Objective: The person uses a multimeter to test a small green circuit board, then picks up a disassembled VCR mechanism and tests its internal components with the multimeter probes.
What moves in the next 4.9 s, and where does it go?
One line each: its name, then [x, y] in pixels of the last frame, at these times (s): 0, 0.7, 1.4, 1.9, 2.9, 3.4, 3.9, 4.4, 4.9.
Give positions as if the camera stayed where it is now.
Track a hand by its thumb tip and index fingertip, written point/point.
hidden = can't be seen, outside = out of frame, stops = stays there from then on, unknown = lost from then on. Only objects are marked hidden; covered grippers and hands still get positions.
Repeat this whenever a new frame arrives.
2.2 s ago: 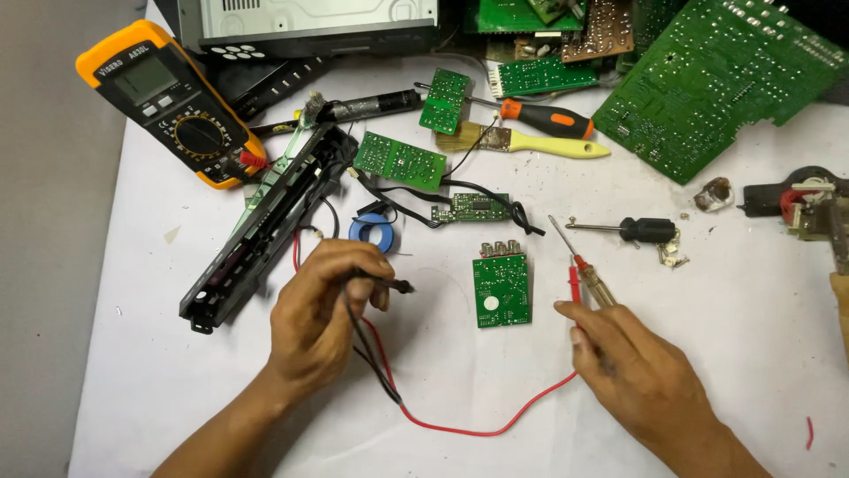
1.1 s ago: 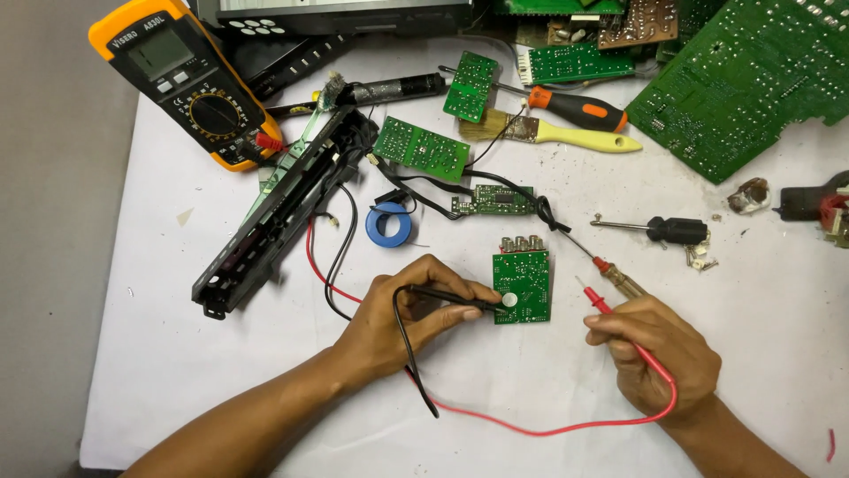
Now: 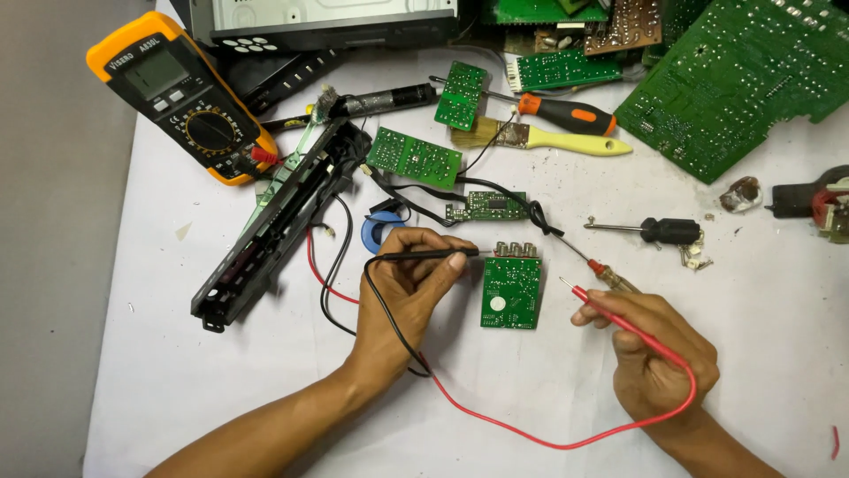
black multimeter probe: [435, 254] [433, 259] [444, 268] stops
red multimeter probe: [616, 319] [596, 290] [580, 290] [572, 290] [564, 293] [559, 288] stops
left hand: [458, 258]/[443, 248] [460, 267]/[444, 256] [473, 271]/[462, 262] stops
right hand: [630, 323]/[599, 295] [581, 286]/[574, 279] [563, 287]/[564, 278] [555, 288]/[554, 278] [543, 291]/[542, 279] stops

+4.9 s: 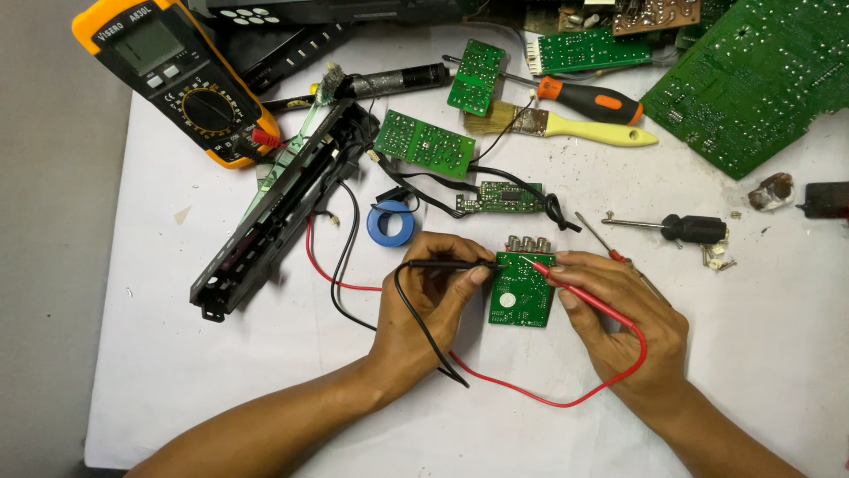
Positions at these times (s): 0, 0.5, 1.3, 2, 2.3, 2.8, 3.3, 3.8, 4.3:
black multimeter probe: [452, 263] [457, 269] [458, 272] [457, 272] [457, 272] [458, 272] [458, 272] [460, 268] [437, 248]
red multimeter probe: [574, 288] [576, 288] [574, 289] [575, 289] [575, 289] [584, 291] [596, 285] [577, 277] [562, 269]
left hand: [484, 269]/[476, 258] [488, 278]/[480, 271] [489, 281]/[483, 274] [487, 282]/[483, 274] [488, 282]/[482, 274] [488, 281]/[483, 273] [488, 280]/[484, 274] [490, 276]/[483, 268] [470, 256]/[461, 246]
right hand: [563, 289]/[555, 275] [562, 289]/[555, 272] [563, 290]/[554, 273] [563, 288]/[555, 273] [563, 289]/[556, 274] [572, 288]/[565, 275] [589, 287]/[571, 268] [533, 308]/[558, 258] [522, 315]/[551, 257]

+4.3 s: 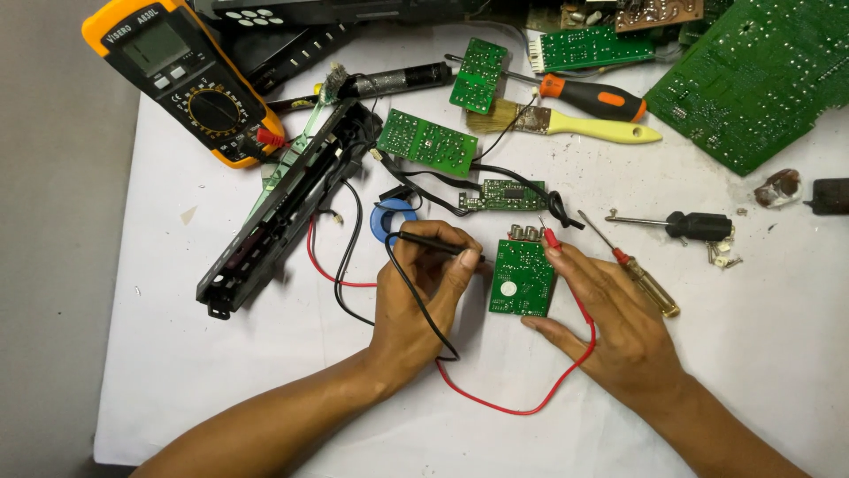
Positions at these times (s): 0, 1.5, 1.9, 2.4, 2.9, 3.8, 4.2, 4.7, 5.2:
black multimeter probe: [439, 246] [482, 304] [480, 306] [473, 320] [472, 303] [480, 306] stops
red multimeter probe: [565, 267] [583, 309] [593, 306] [601, 309] [611, 310] [599, 324] [599, 322] [598, 301] [590, 296]
left hand: [472, 254]/[463, 244] [515, 306]/[502, 302] [505, 306]/[496, 300] [514, 324]/[502, 311] [502, 317]/[497, 303] [502, 316]/[506, 302] [504, 319]/[508, 305] stops
right hand: [525, 313]/[553, 255] [567, 301]/[560, 277] [576, 301]/[568, 282] [584, 305]/[582, 291] [594, 312]/[603, 295] [575, 324]/[583, 307] [576, 323]/[581, 308] [592, 308]/[585, 281] [586, 305]/[577, 276]

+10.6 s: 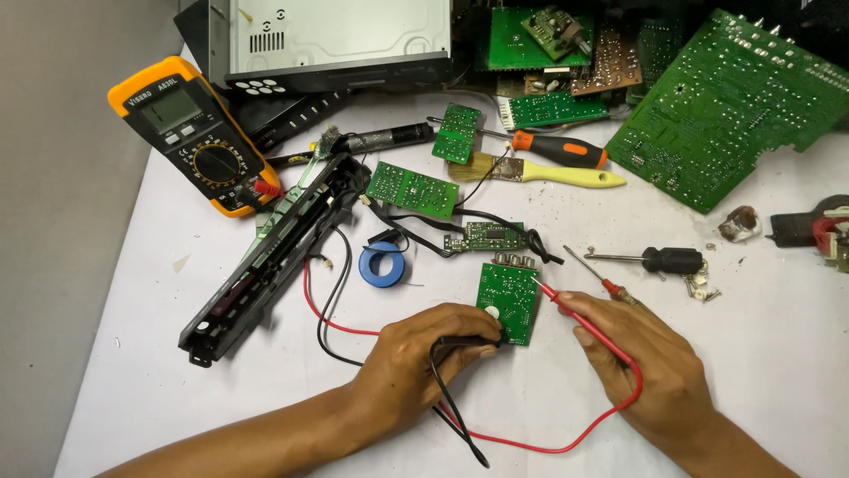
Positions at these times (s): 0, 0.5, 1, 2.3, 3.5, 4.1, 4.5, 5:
right hand: [580, 329]/[569, 302] [570, 325]/[559, 297] [568, 325]/[556, 300] [569, 329]/[554, 301] [569, 329]/[553, 301] [568, 334]/[552, 300] [569, 332]/[551, 299] [575, 334]/[561, 303]

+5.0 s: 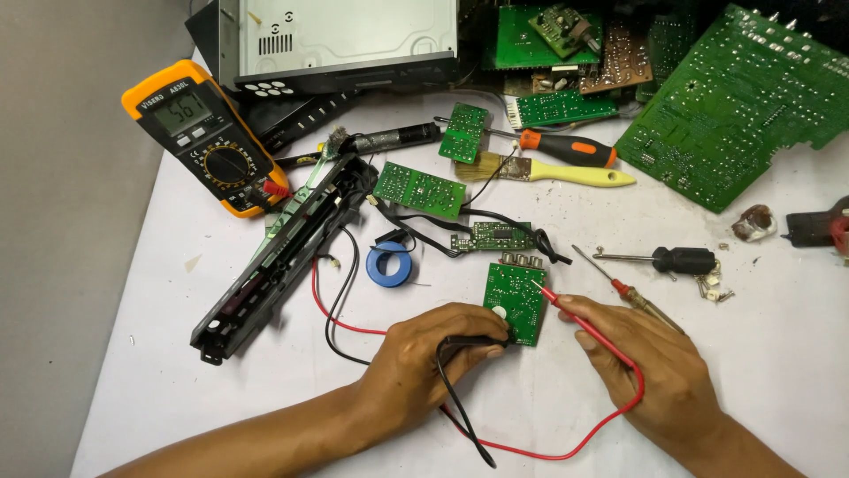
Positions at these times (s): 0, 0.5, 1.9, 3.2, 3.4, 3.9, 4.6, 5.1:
black multimeter probe: [478, 341] [475, 341] [477, 341] [477, 341] [477, 342] [477, 343] [479, 355] [407, 334]
red multimeter probe: [581, 323] [581, 329] [583, 330] [581, 334] [583, 329] [580, 347] [549, 384] [535, 457]
left hand: [498, 351]/[504, 335] [499, 352]/[505, 333] [499, 352]/[505, 336] [501, 352]/[506, 333] [501, 352]/[507, 333] [501, 353]/[506, 337] [502, 366]/[507, 349] [404, 327]/[430, 348]
right hand: [583, 335]/[569, 303] [583, 337]/[566, 313] [583, 334]/[567, 313] [585, 342]/[563, 316] [588, 336]/[563, 311] [580, 352]/[561, 328] [562, 418]/[536, 392] [522, 467]/[519, 454]

